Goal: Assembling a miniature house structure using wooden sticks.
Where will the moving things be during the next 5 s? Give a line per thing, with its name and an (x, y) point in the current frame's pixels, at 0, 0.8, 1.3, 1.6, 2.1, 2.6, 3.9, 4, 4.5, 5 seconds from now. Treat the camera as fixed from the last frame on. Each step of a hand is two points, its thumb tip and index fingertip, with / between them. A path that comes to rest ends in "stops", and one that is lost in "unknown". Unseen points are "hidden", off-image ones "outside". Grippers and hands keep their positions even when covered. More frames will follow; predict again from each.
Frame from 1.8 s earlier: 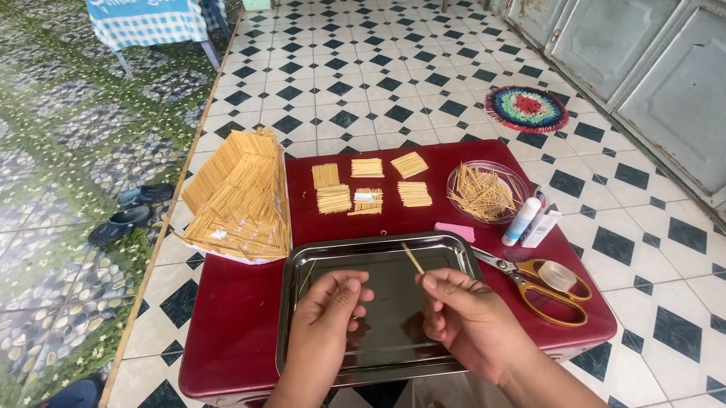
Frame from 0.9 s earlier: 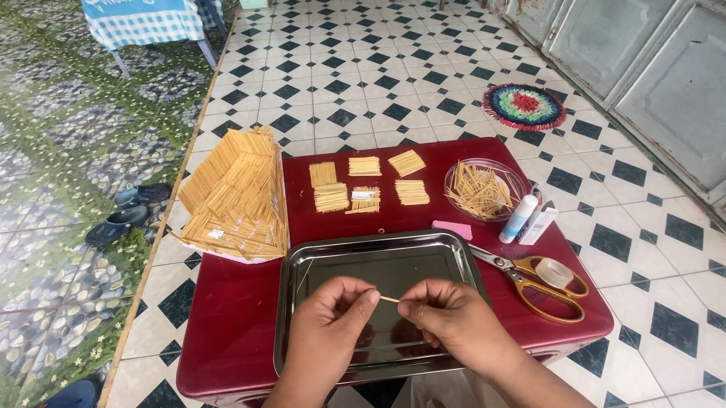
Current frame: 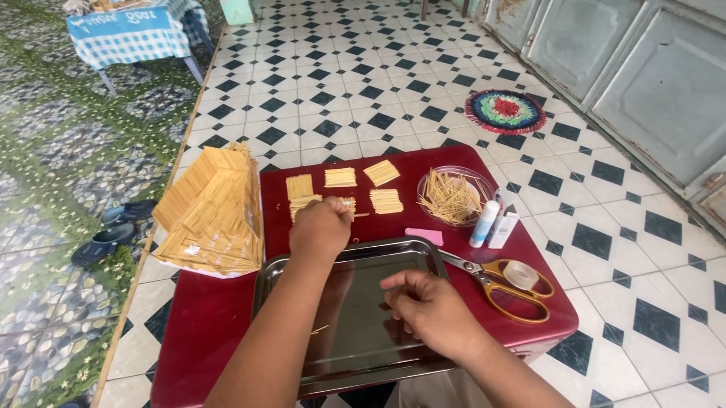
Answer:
small strip of wooden sticks: (357, 215) (348, 230) (342, 240) stops
thin wooden stick: (319, 330) (319, 330) (319, 330) (319, 330) (315, 327) (311, 282) (345, 299) (339, 298) (313, 295) (293, 292)
thin wooden stick: hidden (297, 338) (297, 338) (297, 338) (297, 338) (297, 338) (297, 338) (297, 338) (365, 357) (365, 347)
thin wooden stick: (274, 289) (274, 289) (274, 289) (274, 289) (274, 289) (274, 289) (274, 289) (274, 289) (289, 289) (301, 288)
left hand: (347, 213)/(348, 216) (323, 233)/(331, 234) (323, 237)/(333, 234) (305, 282)/(309, 296) (304, 341)/(298, 339) (316, 297)/(323, 267) (356, 321)/(362, 313) (321, 315)/(330, 296) (280, 296)/(271, 307) (292, 304)/(280, 319)
right hand: (391, 294)/(381, 288) (387, 297)/(378, 294) (388, 297)/(379, 297) (388, 298)/(377, 298) (386, 301)/(378, 299) (388, 304)/(379, 302) (356, 367)/(357, 266) (365, 338)/(366, 269) (374, 345)/(376, 345) (387, 352)/(393, 350)

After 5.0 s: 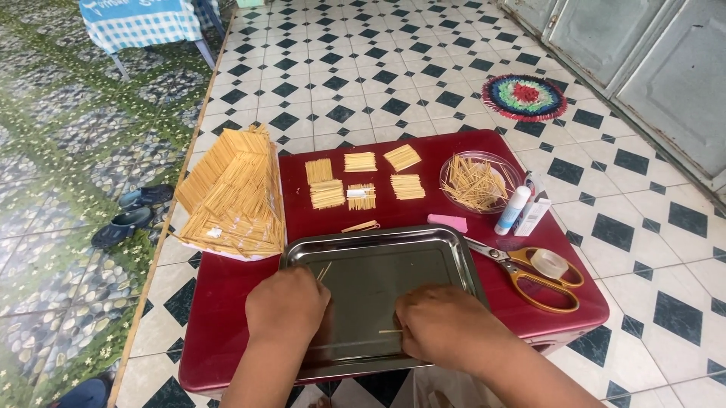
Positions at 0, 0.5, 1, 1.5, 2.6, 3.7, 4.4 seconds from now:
thin wooden stick: (321, 274) (383, 276) (385, 271) (397, 279) (372, 262) hidden hidden
thin wooden stick: (391, 331) (388, 275) (378, 271) (393, 279) hidden hidden hidden
thin wooden stick: (327, 271) (383, 278) hidden hidden hidden hidden hidden
left hand: (317, 287)/(305, 301) (382, 301)/(387, 312) (381, 294)/(391, 294) (387, 293)/(395, 293) (370, 281)/(377, 274) (305, 276)/(308, 247) (279, 283)/(301, 259)
right hand: (413, 336)/(419, 335) (393, 294)/(393, 303) (394, 294)/(385, 282) (387, 306)/(380, 280) (390, 321)/(402, 250) (430, 280)/(420, 268) (388, 386)/(377, 350)

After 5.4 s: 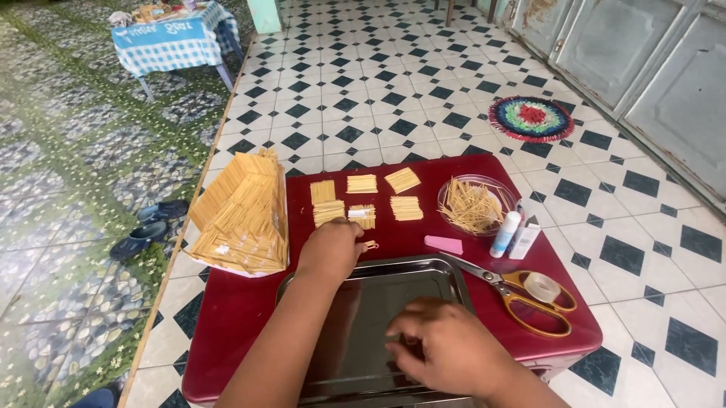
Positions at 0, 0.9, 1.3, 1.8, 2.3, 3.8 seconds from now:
metal tray: (380, 329) (380, 329) (380, 329) (380, 329) (380, 329) (242, 222)
miniature stick house structure: (240, 215) (240, 215) (240, 215) (239, 217) (220, 223) (112, 183)
small strip of wooden sticks: (366, 245) (390, 301) (389, 310) (397, 302) (445, 287) hidden
left hand: (362, 247)/(360, 234) (381, 315)/(382, 312) (287, 285)/(299, 278) (200, 257)/(206, 274) (180, 256)/(184, 254) (93, 263)/(78, 243)
right hand: (388, 346)/(389, 339) (393, 318)/(384, 302) (405, 302)/(397, 302) (414, 288)/(407, 295) (463, 269)/(446, 271) (259, 273)/(252, 270)

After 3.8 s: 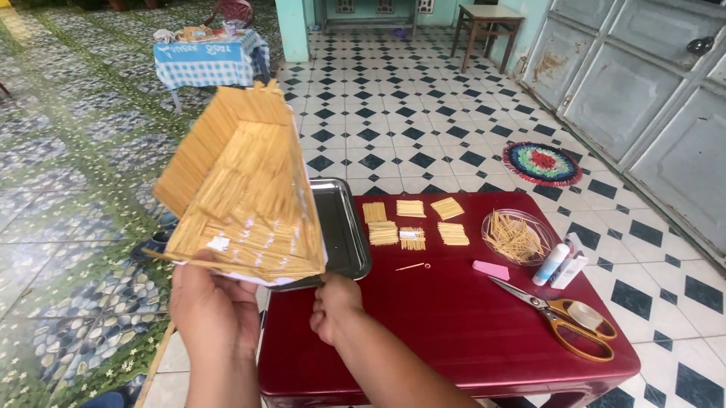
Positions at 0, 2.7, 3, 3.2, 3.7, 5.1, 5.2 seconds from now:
miniature stick house structure: (240, 187) (416, 306) (407, 300) (419, 302) (428, 306) stops
small strip of wooden sticks: hidden (534, 331) (504, 305) (498, 311) hidden (464, 287) (456, 292)
right hand: (325, 281)/(317, 278) (509, 266)/(494, 268) (510, 261)/(491, 275) (509, 270)/(487, 284) (510, 275)/(499, 285) (481, 278)/(467, 267) (475, 286)/(464, 273)

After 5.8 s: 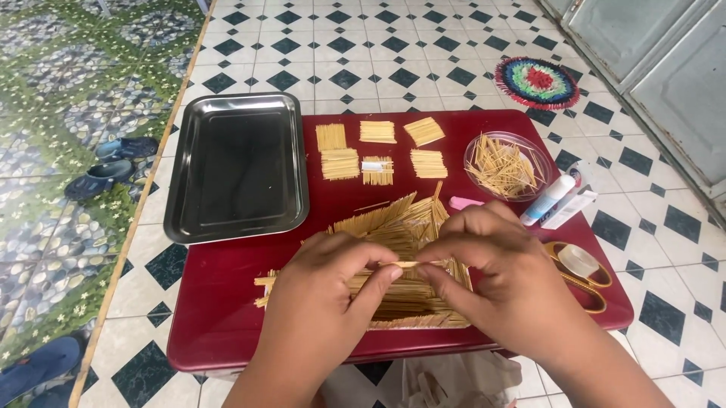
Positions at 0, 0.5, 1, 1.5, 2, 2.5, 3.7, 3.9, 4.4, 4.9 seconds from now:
left hand: (396, 270)/(394, 268) (349, 237)/(354, 231) (337, 235)/(346, 234) (342, 239)/(349, 237) (343, 238)/(350, 235) (344, 240)/(349, 236) (350, 244)/(354, 240) (356, 249)/(361, 247) (371, 279)/(389, 265) (403, 306)/(392, 288)
right hand: (420, 273)/(415, 257) (400, 268)/(416, 281) (419, 263)/(445, 286) (429, 266)/(441, 289) (420, 266)/(432, 284) (412, 266)/(434, 287) (409, 271)/(422, 288) (407, 269)/(422, 286) (422, 247)/(406, 250) (439, 278)/(402, 248)

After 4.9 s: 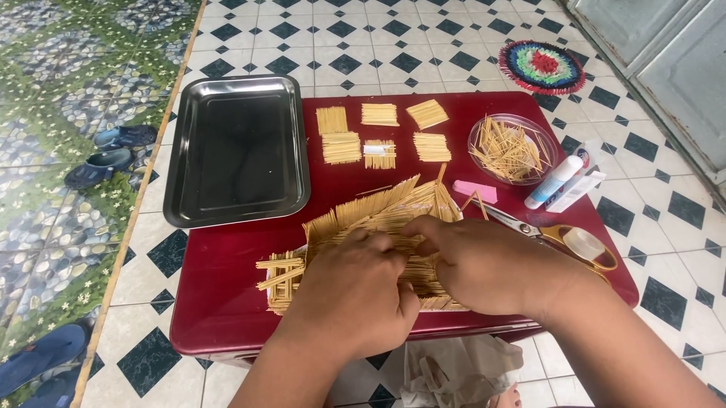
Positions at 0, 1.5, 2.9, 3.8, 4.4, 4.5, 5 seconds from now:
left hand: (407, 290)/(396, 273) (422, 281)/(391, 289) (389, 267)/(386, 257) (383, 260)/(402, 257) (381, 270)/(390, 265) stops
right hand: (444, 262)/(406, 232) (426, 277)/(401, 255) (466, 245)/(427, 227) (419, 253)/(423, 254) (424, 254)/(444, 271) (424, 253)/(446, 271) (430, 250)/(448, 270)

